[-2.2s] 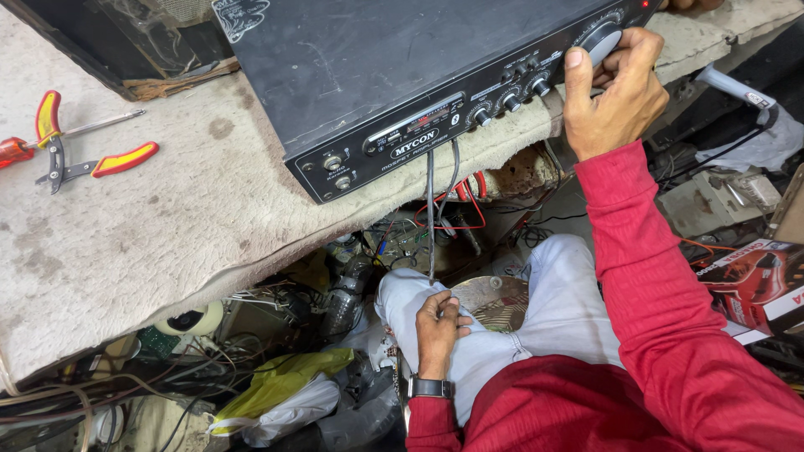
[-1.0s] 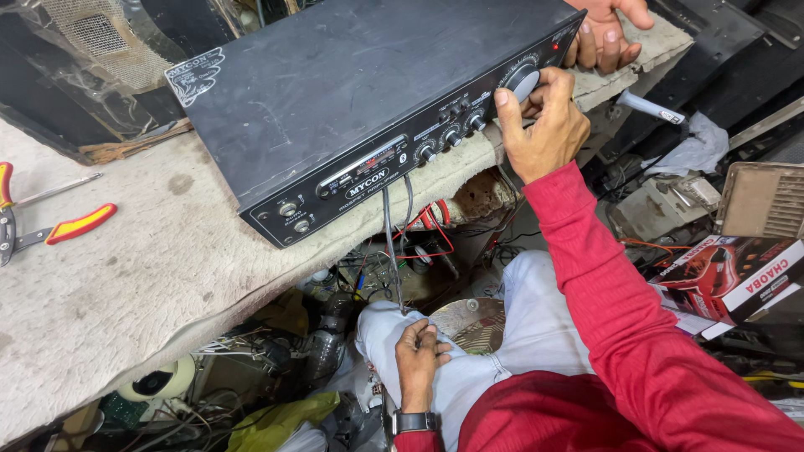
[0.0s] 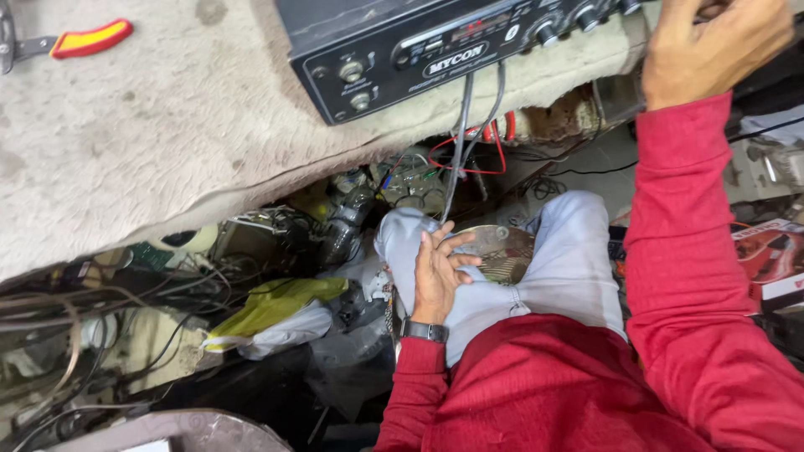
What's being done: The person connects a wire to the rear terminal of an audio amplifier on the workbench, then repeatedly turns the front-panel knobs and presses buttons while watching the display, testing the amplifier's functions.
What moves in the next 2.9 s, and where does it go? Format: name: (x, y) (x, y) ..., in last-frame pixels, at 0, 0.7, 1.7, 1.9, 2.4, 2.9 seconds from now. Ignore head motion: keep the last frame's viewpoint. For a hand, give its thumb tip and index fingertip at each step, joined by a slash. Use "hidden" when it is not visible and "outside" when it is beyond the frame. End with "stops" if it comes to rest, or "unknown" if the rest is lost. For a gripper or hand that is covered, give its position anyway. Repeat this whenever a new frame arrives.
left hand: (432, 237)/(453, 229) (464, 240)/(466, 234) (482, 261)/(465, 217) (501, 268)/(488, 237) (488, 264)/(468, 210) (501, 277)/(488, 243)

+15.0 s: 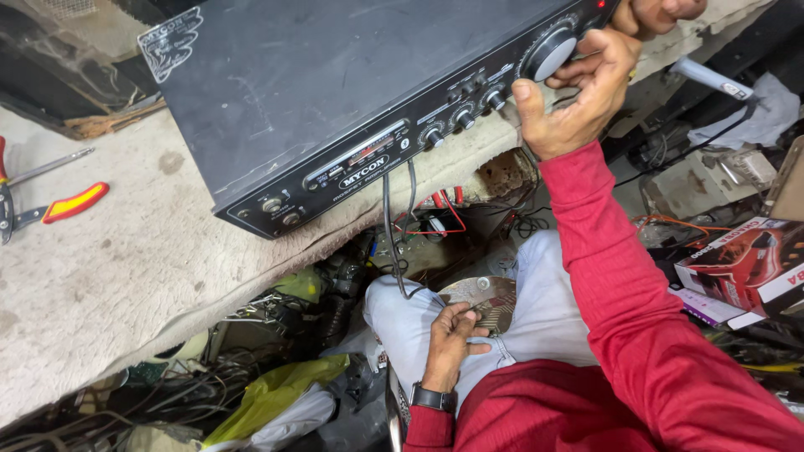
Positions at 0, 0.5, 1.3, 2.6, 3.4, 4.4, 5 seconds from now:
right hand: (515, 86)/(589, 40) (517, 78)/(589, 41) (516, 81)/(594, 35) (516, 77)/(598, 31) (522, 82)/(601, 28) (525, 88)/(598, 46) (533, 89)/(579, 37)

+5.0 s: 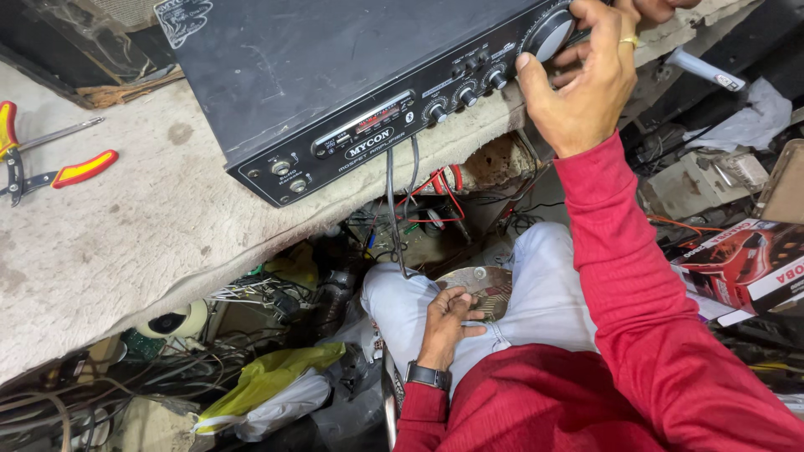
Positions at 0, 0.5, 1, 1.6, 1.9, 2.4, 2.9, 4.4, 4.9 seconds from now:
right hand: (531, 67)/(575, 15) (542, 43)/(567, 43) (564, 20)/(565, 67) (560, 48)/(572, 63) (495, 93)/(517, 90) (500, 70)/(514, 98) (494, 80)/(510, 90) (504, 86)/(499, 78) (493, 88)/(503, 73)

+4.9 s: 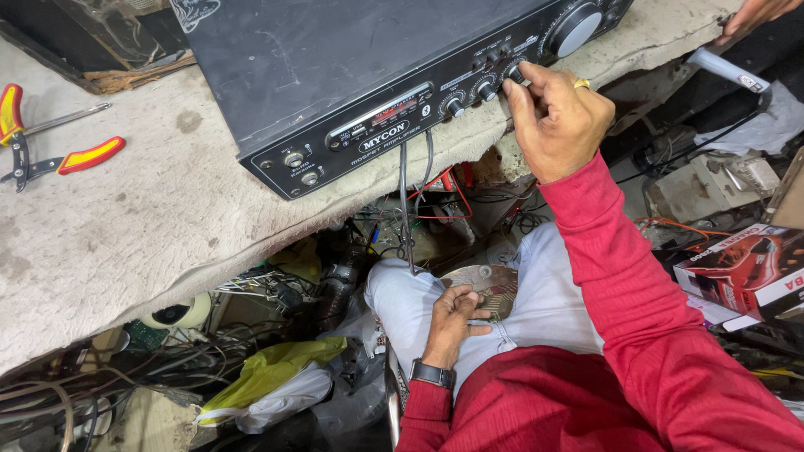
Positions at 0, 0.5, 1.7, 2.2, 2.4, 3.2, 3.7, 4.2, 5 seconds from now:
right hand: (513, 83)/(525, 67) (507, 77)/(530, 69) (518, 69)/(531, 88) (516, 80)/(529, 81) (513, 81)/(528, 83) (510, 76)/(530, 82) (494, 97)/(513, 93) (481, 94)/(502, 102) (480, 93)/(502, 98)

